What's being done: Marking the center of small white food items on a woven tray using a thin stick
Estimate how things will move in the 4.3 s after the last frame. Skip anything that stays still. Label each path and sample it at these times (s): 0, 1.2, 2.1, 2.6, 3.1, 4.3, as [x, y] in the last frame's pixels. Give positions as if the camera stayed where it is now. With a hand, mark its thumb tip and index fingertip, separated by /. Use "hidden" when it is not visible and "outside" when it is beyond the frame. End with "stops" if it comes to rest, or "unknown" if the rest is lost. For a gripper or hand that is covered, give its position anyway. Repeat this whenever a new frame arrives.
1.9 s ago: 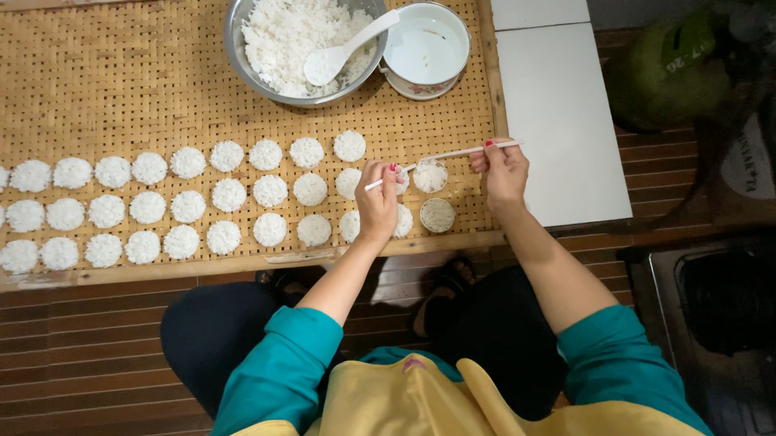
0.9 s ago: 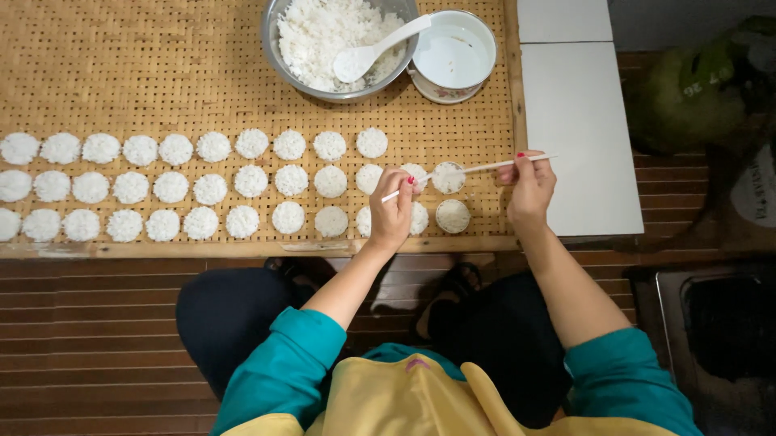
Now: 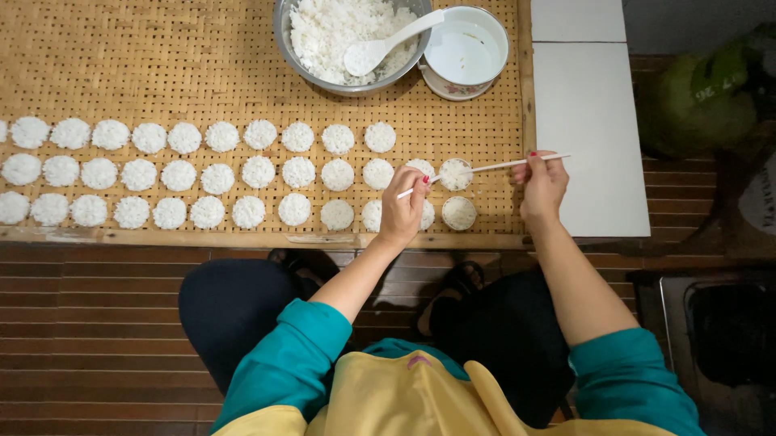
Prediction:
short white plastic stick: [420, 188] [415, 194] [415, 195] [413, 197] [413, 197] [387, 219]
left hand: [427, 175]/[429, 190] [421, 183]/[424, 198] [421, 184]/[424, 198] [419, 183]/[421, 198] [418, 184]/[421, 197] [390, 205]/[402, 218]

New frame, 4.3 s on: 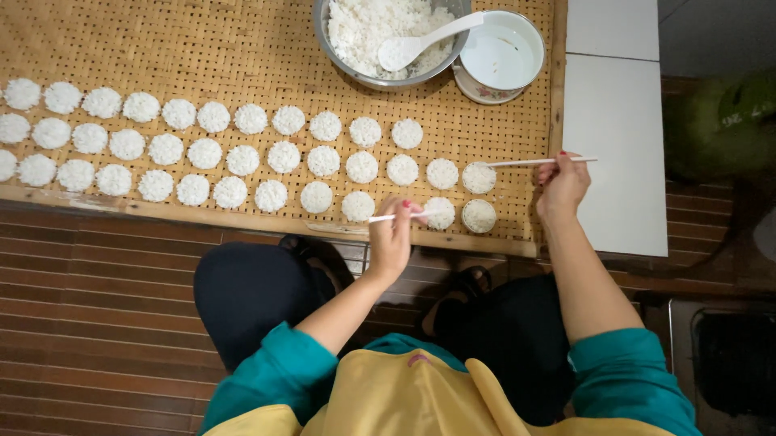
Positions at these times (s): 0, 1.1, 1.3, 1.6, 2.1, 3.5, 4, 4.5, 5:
short white plastic stick: [406, 216] [370, 257] [370, 257] [372, 258] [376, 256] stops
left hand: [411, 201]/[421, 215] [349, 236]/[373, 246] [349, 236]/[374, 246] [351, 236]/[377, 247] [355, 235]/[384, 247] [358, 237]/[389, 248] stops

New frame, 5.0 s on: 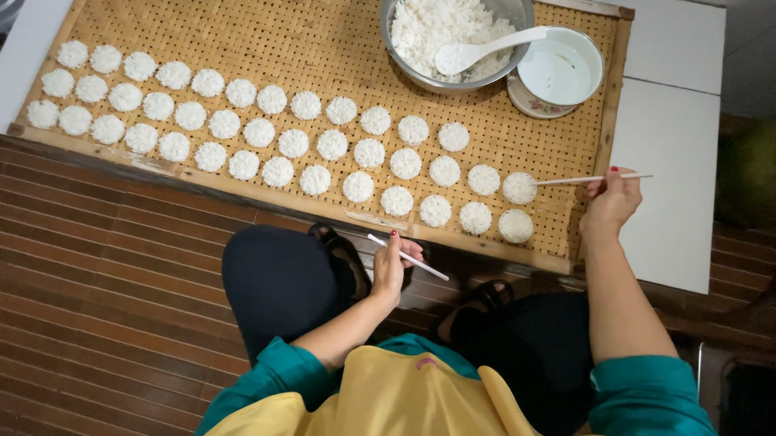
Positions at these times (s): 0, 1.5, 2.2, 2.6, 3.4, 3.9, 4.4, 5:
long pale chopstick: [593, 179] [595, 180] [592, 181] [592, 182] [581, 180] [576, 175] [577, 178] [586, 180]
right hand: [613, 172]/[613, 170] [614, 171]/[615, 169] [613, 172]/[612, 171] [613, 171]/[610, 169] [602, 167]/[602, 169] [596, 164]/[594, 166] [599, 165]/[598, 169] [613, 169]/[612, 171]

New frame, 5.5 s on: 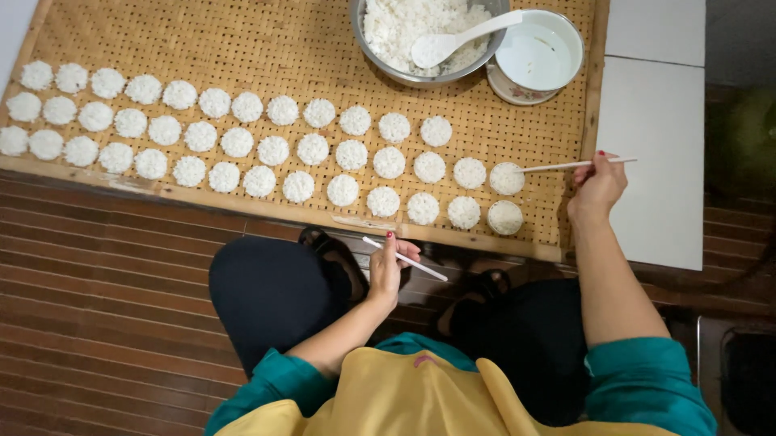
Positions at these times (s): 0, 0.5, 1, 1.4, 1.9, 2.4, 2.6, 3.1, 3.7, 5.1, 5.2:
long pale chopstick: [578, 165] [577, 161] [583, 169] [581, 169] [574, 172] [579, 172] [605, 173] [555, 205] [556, 205] [539, 231] [539, 231]
right hand: [604, 150]/[603, 154] [604, 148]/[602, 153] [609, 151]/[605, 156] [607, 153]/[604, 158] [597, 154]/[592, 160] [606, 153]/[600, 159] [633, 156]/[626, 157] [520, 207]/[532, 196] [533, 205]/[533, 206] [495, 234]/[508, 200] [493, 233]/[510, 200]

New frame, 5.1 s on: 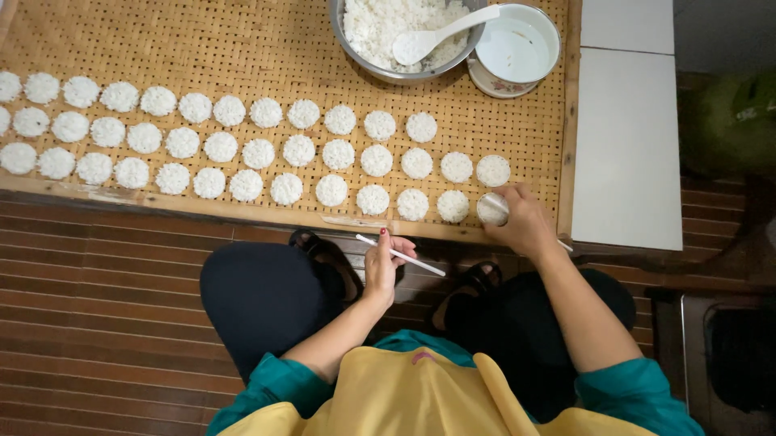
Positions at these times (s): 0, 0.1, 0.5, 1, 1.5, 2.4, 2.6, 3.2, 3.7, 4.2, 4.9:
short white plastic stick: [400, 256] [400, 256] [399, 256] [399, 255] [399, 255] [395, 250] [388, 238] [363, 140] [364, 99] [364, 98] [365, 104]
long pale chopstick: [529, 223] [529, 223] [528, 224] [537, 220] [571, 226] [568, 175] [543, 127] [489, 31] [488, 25] [437, 32] [483, 39]
small ring mold: [492, 210] [493, 210] [493, 211] [497, 208] [532, 215] [520, 213] stops
white plastic rice spoon: [441, 34] [441, 34] [441, 34] [441, 34] [441, 34] [441, 34] [441, 34] [444, 36] [439, 24] [393, 36] [433, 51]
left hand: [380, 231]/[411, 246] [379, 232]/[410, 245] [379, 231]/[411, 245] [378, 231]/[409, 245] [377, 231]/[408, 246] [371, 224]/[406, 239] [359, 207]/[398, 224] [341, 91]/[369, 90] [364, 66]/[341, 54] stops
right hand: [486, 228]/[498, 194] [484, 227]/[499, 194] [484, 224]/[499, 196] [491, 224]/[504, 193] [519, 228]/[541, 202] [526, 168]/[550, 158] [505, 114]/[510, 104] [466, 38]/[471, 37] [451, 38]/[445, 26] [411, 45]/[398, 36] [445, 58]/[442, 49]

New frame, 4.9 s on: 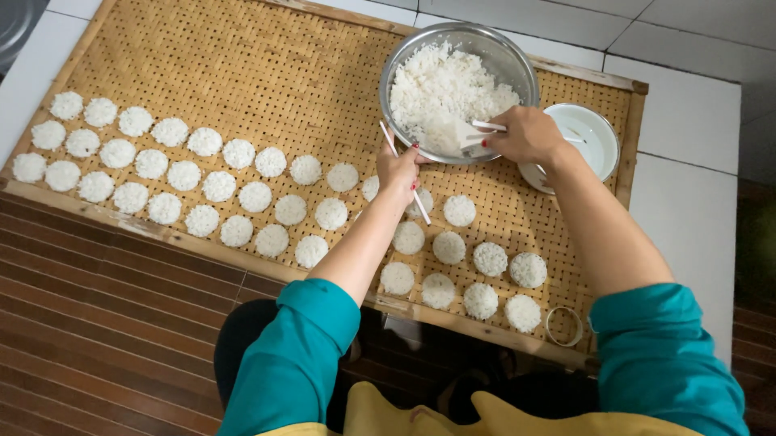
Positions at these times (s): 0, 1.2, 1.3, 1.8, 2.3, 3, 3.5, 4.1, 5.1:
short white plastic stick: [405, 173] [406, 172] [407, 171] [407, 173] [407, 177] [407, 194] [463, 260] [524, 294] [526, 308]
long pale chopstick: [529, 132] [510, 119] [500, 122] [508, 131] [524, 139] [609, 188] [676, 340] [651, 359] [687, 350]
white plastic rice spoon: [480, 137] [464, 123] [454, 124] [458, 138] [458, 137] [539, 162] [611, 302] [597, 314] [635, 305]
scoop of white rice: hidden hidden hidden [426, 135] [427, 131] [502, 145] [574, 281] [561, 306] [560, 313]
left hand: [410, 144]/[386, 128] [409, 144]/[388, 129] [409, 144]/[389, 130] [408, 149]/[388, 134] [410, 150]/[390, 134] [393, 158]/[414, 161] [457, 243]/[480, 247] [531, 286]/[539, 288] [538, 304]/[540, 305]
right hand: [489, 143]/[487, 133] [479, 129]/[477, 124] [469, 132]/[463, 123] [476, 144]/[469, 134] [470, 146]/[472, 137] [552, 174]/[552, 167] [629, 321]/[623, 302] [616, 340]/[612, 315] [647, 313]/[649, 298]

